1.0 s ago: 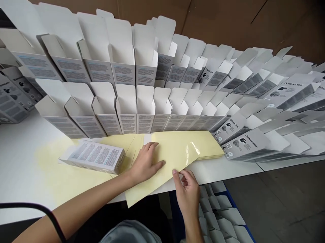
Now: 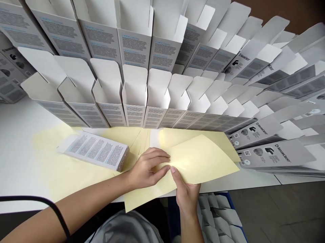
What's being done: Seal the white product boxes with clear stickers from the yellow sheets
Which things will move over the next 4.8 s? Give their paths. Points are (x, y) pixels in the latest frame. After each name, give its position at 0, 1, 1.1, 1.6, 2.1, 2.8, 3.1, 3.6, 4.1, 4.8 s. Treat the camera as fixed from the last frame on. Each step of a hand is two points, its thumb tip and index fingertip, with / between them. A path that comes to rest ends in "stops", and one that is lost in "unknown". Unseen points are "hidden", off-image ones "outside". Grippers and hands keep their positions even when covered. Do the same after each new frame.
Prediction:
yellow sticker sheet: (183, 167) (186, 168) (185, 168) (181, 171) (178, 159) (174, 154) stops
clear sticker: hidden hidden hidden (167, 162) (162, 152) (168, 176) (161, 172) (129, 153) (123, 154) (121, 156)
left hand: (169, 168)/(174, 162) (169, 169)/(174, 172) (168, 168)/(174, 172) (168, 160)/(170, 163) (161, 151)/(163, 153) (160, 194)/(165, 188) (141, 189)/(142, 173) (123, 160)/(116, 144) stops
right hand: (174, 166)/(182, 153) (172, 171)/(170, 164) (172, 172)/(170, 164) (173, 170)/(177, 156) (181, 171)/(180, 187) (173, 172)/(173, 181) (162, 167)/(163, 175) (130, 151)/(131, 156) (122, 153)/(128, 159) (119, 156)/(126, 161)

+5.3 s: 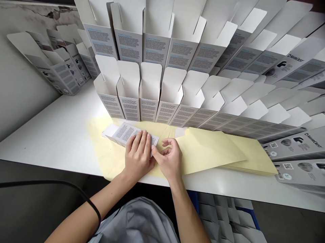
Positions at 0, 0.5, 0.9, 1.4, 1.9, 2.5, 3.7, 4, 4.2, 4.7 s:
white product box: (132, 136) (132, 137) (132, 138) (132, 138) (132, 137) (132, 137) (132, 137) (135, 139) (140, 140) (143, 148)
left hand: (153, 150)/(153, 134) (155, 149)/(153, 134) (154, 149)/(152, 135) (156, 150)/(152, 134) (157, 151)/(152, 135) (156, 150)/(153, 133) (155, 150)/(153, 135) (149, 155)/(147, 138) (128, 149)/(98, 131) (147, 155)/(135, 138)
right hand: (153, 146)/(162, 143) (153, 141)/(156, 138) (151, 149)/(156, 136) (152, 146)/(157, 140) (150, 152)/(154, 140) (152, 148)/(153, 138) (158, 140)/(154, 139) (152, 142)/(150, 140) (157, 148)/(154, 141) (162, 165)/(161, 152)

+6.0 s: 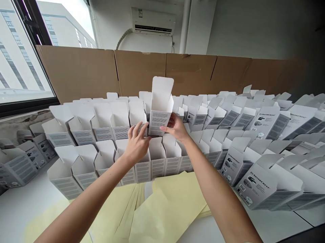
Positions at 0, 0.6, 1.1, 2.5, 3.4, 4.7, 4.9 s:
white product box: (160, 115) (154, 119) (156, 121) (154, 120) (156, 120) (153, 123) (156, 119)
left hand: (148, 139)/(150, 140) (145, 142)/(152, 139) (146, 143)/(151, 138) (146, 145)/(153, 138) (146, 150)/(155, 147) (150, 154)/(158, 150) (150, 155)/(158, 151)
right hand: (159, 127)/(162, 113) (157, 135)/(155, 123) (154, 134)/(154, 122) (160, 120)/(161, 124) (165, 110)/(166, 115) (161, 115)/(161, 121) (165, 112)/(164, 118)

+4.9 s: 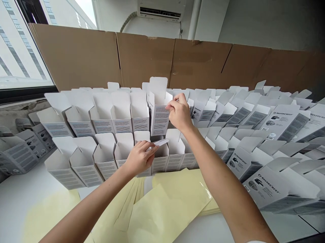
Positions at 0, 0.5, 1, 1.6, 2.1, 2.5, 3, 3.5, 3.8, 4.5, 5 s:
left hand: (152, 151)/(161, 147) (153, 151)/(162, 148) (153, 152)/(163, 147) (154, 152)/(163, 147) (154, 152)/(163, 147) (153, 143)/(157, 135) (156, 118)/(158, 119) (151, 117)/(157, 119) (159, 119)/(157, 118) (158, 118)/(156, 123) (156, 110)/(158, 112)
right hand: (170, 106)/(169, 112) (173, 102)/(173, 107) (168, 105)/(168, 109) (168, 112)/(168, 115) (168, 112)/(162, 117) (169, 114)/(164, 120) (166, 116)/(165, 122) (169, 113)/(166, 118) (165, 111)/(163, 116) (168, 125)/(172, 113) (167, 147)/(163, 148)

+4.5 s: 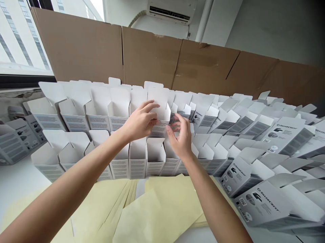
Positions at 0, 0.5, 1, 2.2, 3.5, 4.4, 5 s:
left hand: (157, 119)/(155, 124) (156, 111)/(158, 113) (159, 114)/(160, 118) (160, 116)/(159, 121) (151, 123)/(155, 123) outside unknown
right hand: (167, 128)/(173, 115) (164, 150)/(159, 152) (163, 153)/(159, 151) (156, 165)/(149, 144) (164, 139)/(166, 140) outside (17, 158)/(25, 147)

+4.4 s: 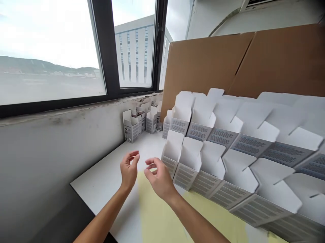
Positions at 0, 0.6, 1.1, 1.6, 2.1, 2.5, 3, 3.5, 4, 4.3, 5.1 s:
white product box: (131, 129) (132, 130) (131, 132) (130, 150) (198, 229) stops
right hand: (147, 169)/(146, 164) (137, 141)/(139, 134) (134, 145)/(140, 138) (140, 180)/(152, 162) outside outside outside outside outside unknown

